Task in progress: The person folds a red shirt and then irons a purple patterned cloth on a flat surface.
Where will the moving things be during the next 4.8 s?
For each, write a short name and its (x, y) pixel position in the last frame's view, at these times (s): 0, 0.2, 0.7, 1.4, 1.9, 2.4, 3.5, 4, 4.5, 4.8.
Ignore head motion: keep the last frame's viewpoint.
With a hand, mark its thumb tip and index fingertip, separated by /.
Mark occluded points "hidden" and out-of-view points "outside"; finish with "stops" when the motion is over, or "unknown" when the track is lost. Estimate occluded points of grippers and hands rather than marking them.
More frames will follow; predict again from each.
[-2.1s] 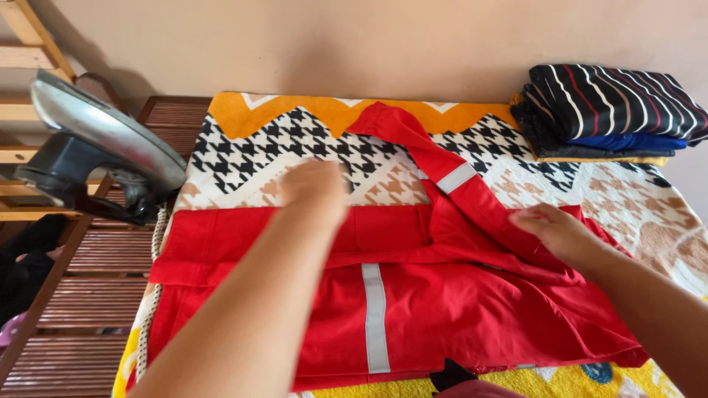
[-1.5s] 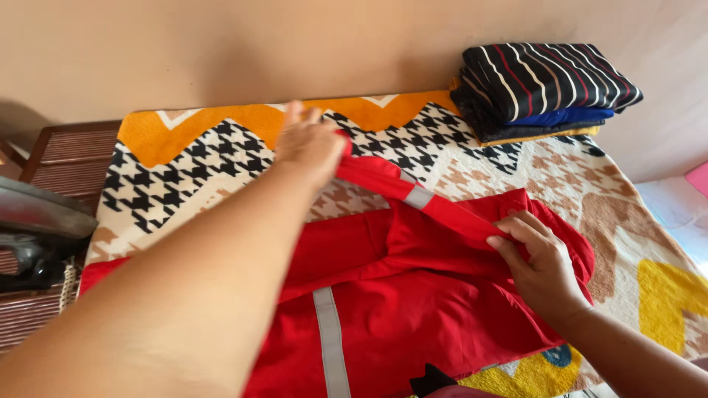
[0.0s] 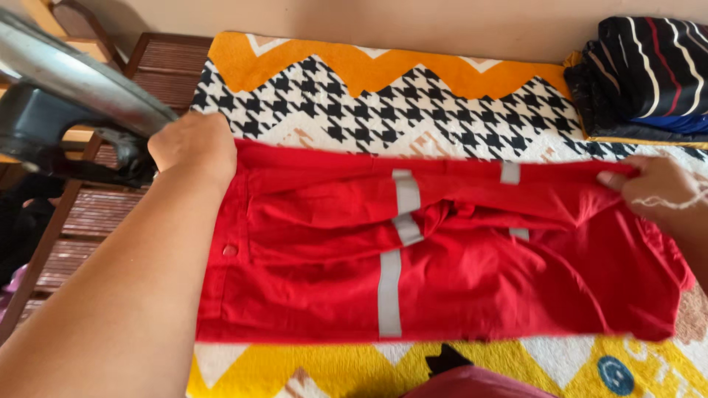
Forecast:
red shirt with reflective stripes: (431, 249) (429, 233) (411, 222) (414, 211) (416, 232) (408, 232) (378, 239) (390, 242) (499, 200) (515, 228)
left hand: (215, 151)/(214, 146) (228, 110)/(225, 106) (269, 175)/(232, 159) (287, 95)/(300, 66) (241, 174)/(210, 151) (274, 184)/(255, 170) (237, 214)/(160, 196) (247, 209)/(197, 189) (510, 146)/(455, 104) (516, 202)/(483, 146)
right hand: (599, 176)/(625, 166) (597, 152)/(620, 134) (533, 187)/(531, 161) (606, 176)/(594, 168) (537, 165)/(543, 153) (485, 178)/(493, 160) (480, 183)/(484, 175) (271, 231)/(283, 200) (516, 165)/(451, 161) (557, 166)/(484, 165)

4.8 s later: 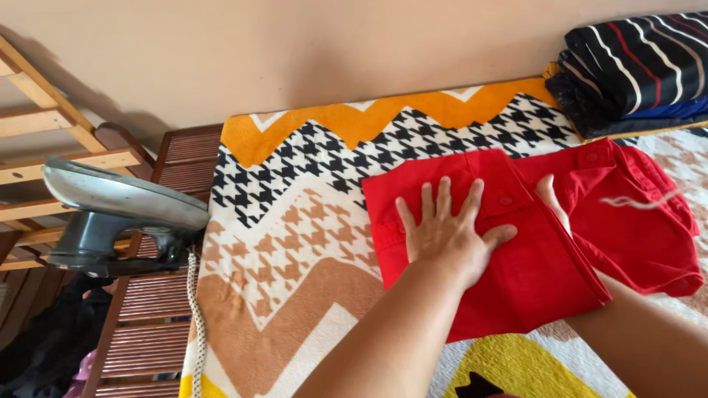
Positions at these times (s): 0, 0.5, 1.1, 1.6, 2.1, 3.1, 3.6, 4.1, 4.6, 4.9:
red shirt with reflective stripes: (520, 238) (533, 233) (540, 242) (548, 235) (448, 280) (437, 221) (434, 224) (429, 223) (418, 229) (423, 216)
left hand: (513, 215)/(471, 166) (577, 220)/(537, 169) (452, 135)/(436, 144) (434, 184)/(415, 182) (357, 303)/(342, 291) (373, 136)/(355, 101) (374, 198)/(350, 199) (344, 189)/(329, 187) (338, 244)/(377, 218) (351, 256)/(362, 246)
right hand: (546, 172)/(478, 180) (568, 191)/(545, 197) (526, 209)/(562, 148) (469, 347)/(431, 257) outside/(461, 371) (514, 115)/(545, 53) (489, 196)/(495, 186) (492, 181)/(494, 174) (497, 256)/(456, 209) (516, 269)/(481, 221)

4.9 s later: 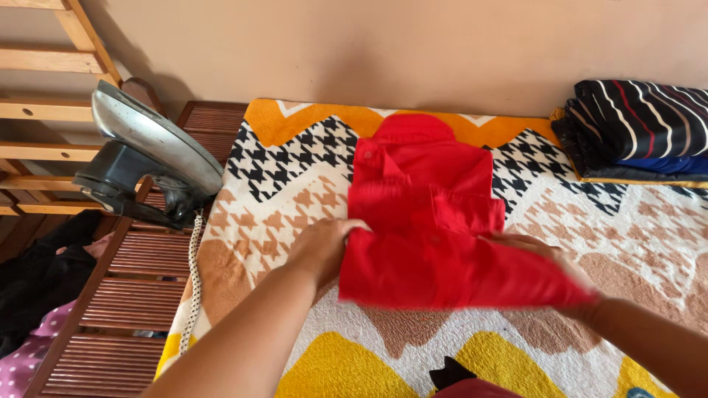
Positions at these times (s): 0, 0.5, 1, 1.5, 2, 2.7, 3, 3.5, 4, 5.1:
red shirt with reflective stripes: (431, 221) (438, 209) (431, 207) (429, 222) (433, 220) (701, 83) (686, 106) (673, 106) (660, 92) (660, 92)
left hand: (360, 244)/(370, 239) (357, 205)/(347, 220) (374, 190)/(342, 185) (418, 201)/(401, 173) (393, 224)/(374, 229) (650, 56)/(622, 52) (622, 111)/(575, 100) (597, 132)/(564, 101) (522, 242)/(513, 207) (304, 323)/(297, 293)
right hand: (507, 285)/(481, 236) (514, 218)/(512, 246) (494, 186)/(514, 154) (467, 221)/(480, 194) (520, 247)/(517, 259) outside/(700, 106) outside outside (568, 246)/(574, 213) (303, 347)/(298, 308)

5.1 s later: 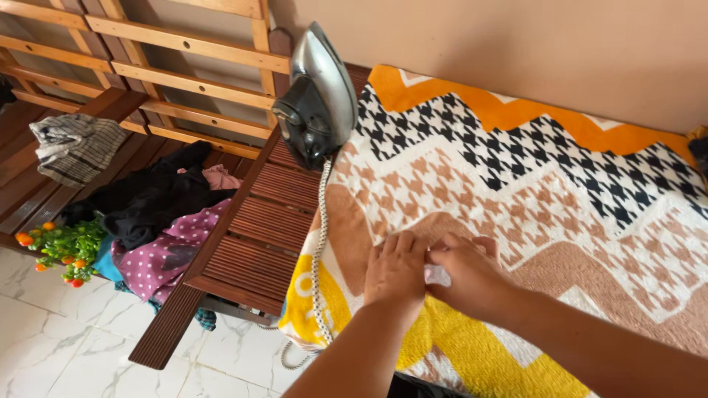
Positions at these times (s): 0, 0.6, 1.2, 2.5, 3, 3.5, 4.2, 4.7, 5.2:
purple polka-dot butterfly cloth: (166, 252) (166, 252) (177, 202) (570, 215) (594, 202) outside (649, 44) (648, 164) outside
left hand: (427, 272)/(424, 244) (188, 173)/(183, 168) (175, 175)/(173, 199) (531, 194)/(525, 153) (558, 170)/(535, 165) outside outside (498, 260)/(468, 258) outside
right hand: (428, 291)/(423, 257) (207, 209)/(198, 169) (172, 201)/(171, 180) outside/(697, 187) (594, 203)/(645, 157) outside outside outside outside

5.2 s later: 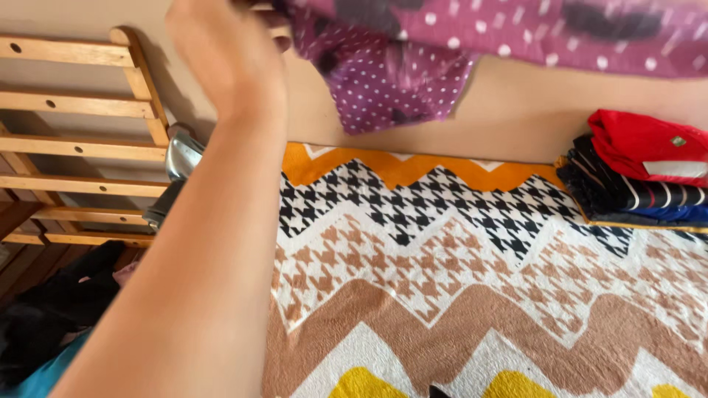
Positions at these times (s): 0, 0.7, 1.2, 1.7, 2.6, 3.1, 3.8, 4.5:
purple polka-dot butterfly cloth: (442, 44) (409, 254) (408, 281) (398, 255) (413, 258) (414, 247) (411, 248) (412, 276)
left hand: outside (245, 347)/(265, 328) (338, 274)/(334, 264) (472, 397)/(502, 362) (331, 168)/(324, 154) (306, 146)/(280, 142) (305, 235)/(275, 233) (286, 300)/(254, 296)
right hand: (601, 159)/(600, 129) (575, 335)/(558, 310) (583, 278)/(582, 315) (509, 245)/(502, 260) (508, 180)/(507, 196) (530, 159)/(523, 163) (540, 238)/(538, 253) (544, 315)/(534, 316)

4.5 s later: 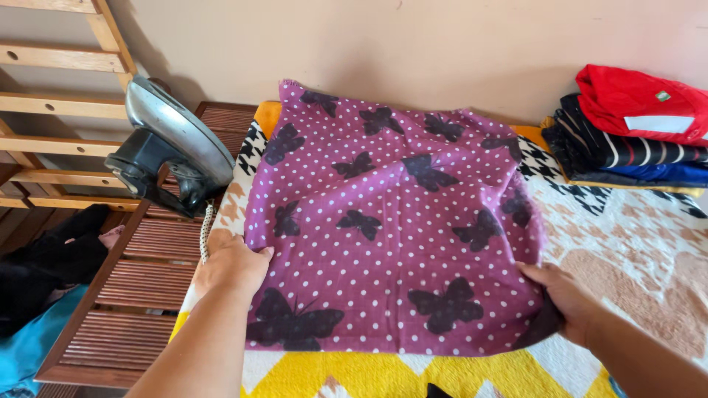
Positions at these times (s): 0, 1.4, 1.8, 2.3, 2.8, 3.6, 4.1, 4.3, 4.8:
purple polka-dot butterfly cloth: (393, 227) (400, 210) (406, 203) (409, 202) (385, 222) stops
silver and black clothes iron: (169, 147) (169, 147) (169, 147) (169, 147) (169, 147) (169, 147) (193, 113) (281, 131) (384, 206)
left hand: (270, 250)/(240, 247) (291, 180)/(275, 143) (306, 124)/(316, 116) (310, 100)/(300, 76) (294, 202)/(276, 174) (213, 214)/(152, 199) (185, 139)/(157, 142) (284, 107)/(260, 106) (416, 184)/(394, 193)
right hand: (520, 264)/(512, 269) (515, 194)/(518, 191) (508, 144)/(511, 122) (509, 133)/(516, 106) (489, 191)/(502, 170) (401, 253)/(398, 210) (421, 236)/(423, 207) (472, 245)/(482, 217) (462, 259)/(474, 224)

